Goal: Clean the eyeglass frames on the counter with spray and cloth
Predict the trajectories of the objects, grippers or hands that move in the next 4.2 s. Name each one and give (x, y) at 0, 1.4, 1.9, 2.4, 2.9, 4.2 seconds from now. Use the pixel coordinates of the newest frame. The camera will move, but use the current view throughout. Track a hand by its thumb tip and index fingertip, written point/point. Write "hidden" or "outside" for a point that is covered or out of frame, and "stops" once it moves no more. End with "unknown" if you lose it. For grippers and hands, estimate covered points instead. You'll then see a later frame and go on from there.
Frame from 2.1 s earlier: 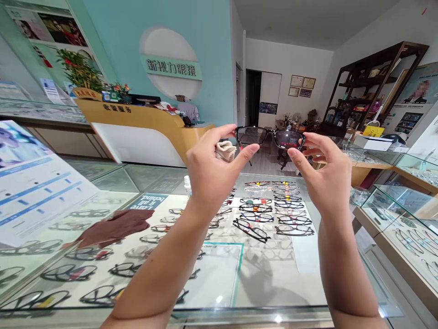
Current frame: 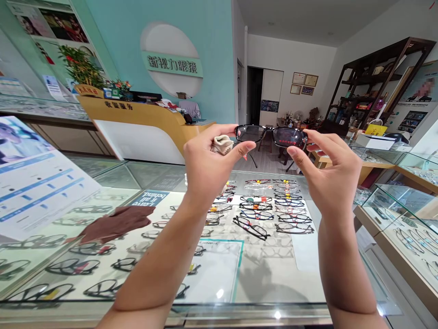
beige cleaning cloth: (222, 144) (220, 146) (225, 144) (221, 150) (223, 152) (229, 154)
left hand: (256, 138)/(242, 129) (257, 143)/(237, 124) (257, 143)/(240, 118) (255, 144)/(222, 114) (261, 150)/(224, 118) (268, 151)/(233, 125)
right hand: (289, 146)/(295, 132) (290, 146)/(294, 130) (283, 146)/(292, 119) (291, 142)/(293, 122) (308, 134)/(296, 128) (305, 132)/(294, 137)

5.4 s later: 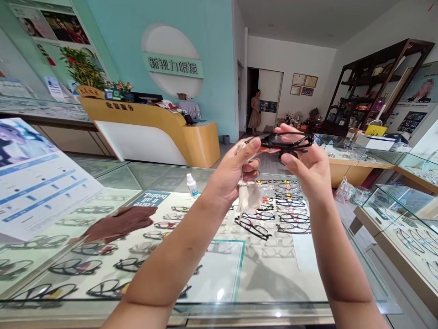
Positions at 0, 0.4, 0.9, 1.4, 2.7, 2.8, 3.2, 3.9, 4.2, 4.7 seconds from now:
black-framed eyeglasses: (285, 142) (285, 147) (276, 151) (263, 186) hidden hidden hidden hidden hidden hidden
clear pink eyeglasses: (259, 187) (259, 187) (259, 187) hidden hidden hidden (255, 169) (250, 161) (246, 179) (243, 181)
beige cleaning cloth: (248, 192) (246, 200) (227, 157) (225, 178) (230, 183) (230, 184) (229, 183) (238, 201) (234, 210) (233, 203)
left hand: (267, 133)/(258, 143) (271, 144)/(269, 157) (249, 151)/(238, 157) (247, 178)/(229, 184) (251, 186)/(233, 191) (252, 186)/(233, 190) (251, 187)/(234, 188) (268, 165)/(258, 172) (251, 180)/(248, 185) (247, 183)/(245, 187)
right hand: (284, 154)/(277, 134) (274, 158)/(270, 144) (266, 159)/(272, 158) (261, 188)/(262, 188) (258, 189)/(258, 189) (259, 189)/(258, 189) (260, 174)/(257, 176) (256, 174)/(250, 172) (266, 177)/(260, 177) (283, 189)/(279, 189)

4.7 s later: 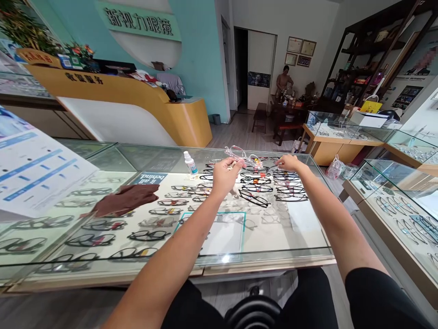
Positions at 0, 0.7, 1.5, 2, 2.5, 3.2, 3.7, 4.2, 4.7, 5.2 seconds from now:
clear pink eyeglasses: (242, 156) (243, 157) (254, 167) (268, 170) (268, 176) (274, 173) (286, 160) (299, 156) stops
beige cleaning cloth: (233, 178) (233, 179) (243, 181) (250, 184) (245, 192) (240, 176) (250, 185) (211, 172) (202, 178) (221, 185)
small white spray bottle: (190, 164) (190, 164) (190, 164) (190, 164) (190, 164) (190, 164) (190, 164) (191, 162) (191, 161) (230, 156)
left hand: (245, 159)/(243, 164) (245, 160)/(244, 165) (255, 170)/(255, 171) (261, 177)/(263, 176) (265, 176)/(261, 179) (250, 168)/(251, 165) (265, 180)/(263, 179) (207, 144)/(192, 144) (199, 156)/(194, 157) (240, 154)/(237, 155)
right hand: (279, 166)/(275, 166) (285, 167)/(283, 169) (265, 168)/(261, 178) (272, 174)/(268, 175) (271, 177)/(270, 182) (277, 172)/(276, 177) (289, 163)/(284, 164) (300, 156)/(300, 158) (299, 157)/(299, 160) (301, 159)/(299, 162)

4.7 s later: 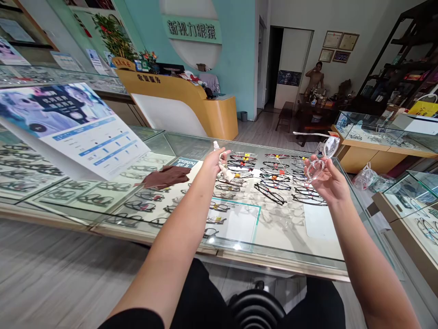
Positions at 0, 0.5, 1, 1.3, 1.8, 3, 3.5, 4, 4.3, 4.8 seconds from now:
clear pink eyeglasses: (323, 158) (322, 159) (317, 158) (313, 158) (304, 161) (296, 170) (301, 166) (300, 168) (299, 168) (303, 166)
beige cleaning cloth: (225, 168) (242, 177) (255, 184) (254, 185) (262, 189) (269, 180) (210, 144) (211, 153) (212, 158) (214, 165)
small white spray bottle: (218, 152) (254, 150) (263, 158) (263, 161) (271, 167) (280, 177) (213, 136) (212, 148) (212, 154) (214, 154)
left hand: (226, 148)/(221, 148) (262, 149)/(259, 150) (266, 147)/(264, 155) (271, 164)/(266, 162) (262, 147)/(272, 171) (288, 177)/(279, 175) (219, 142)/(216, 143) unknown
right hand: (325, 158)/(324, 161) (327, 160)/(323, 163) (322, 162)/(318, 166) (318, 163)/(315, 167) (298, 171)/(299, 177) (298, 171)/(295, 176) (302, 167)/(299, 171) (300, 168)/(299, 175) (299, 168)/(298, 175) (304, 166)/(302, 170)

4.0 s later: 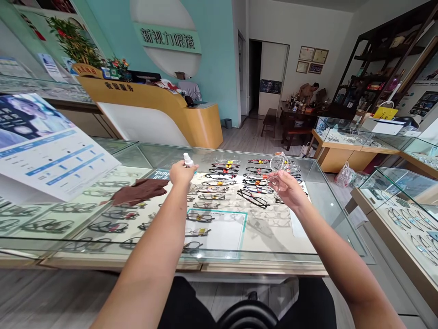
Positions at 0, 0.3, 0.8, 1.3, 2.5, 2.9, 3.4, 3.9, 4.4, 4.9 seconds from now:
clear pink eyeglasses: (279, 171) (278, 171) (281, 169) (287, 164) (276, 172) (276, 172) (278, 170) (281, 168) (281, 169) (278, 171)
beige cleaning cloth: (191, 162) (193, 167) (195, 175) hidden (257, 191) (261, 192) (269, 190) (261, 190) (264, 190) (268, 194)
right hand: (278, 171)/(279, 177) (277, 171)/(279, 177) (282, 169)/(281, 173) (289, 165)/(288, 168) (274, 175)/(276, 181) (274, 175)/(276, 181) (274, 175)/(276, 179) (276, 174)/(279, 179) (275, 173)/(277, 178) (273, 176)/(275, 181)

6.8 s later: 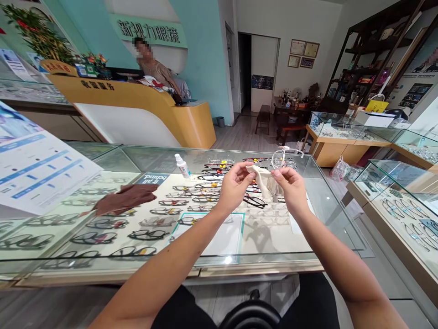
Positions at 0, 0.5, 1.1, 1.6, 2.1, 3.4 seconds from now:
clear pink eyeglasses: (282, 164) (296, 157) (280, 167) (275, 169) (272, 170) (271, 171)
beige cleaning cloth: (266, 183) (269, 179) (282, 209) (271, 201) (266, 201) (262, 200)
left hand: (257, 172)/(253, 165) (251, 176)/(247, 179) (268, 196)/(264, 195) (277, 192)/(268, 184) (276, 202)/(271, 191) (275, 185)/(268, 187)
right hand: (272, 170)/(276, 175) (288, 163)/(290, 168) (276, 171)/(280, 176) (270, 177)/(274, 182) (269, 176)/(272, 181) (268, 177)/(271, 184)

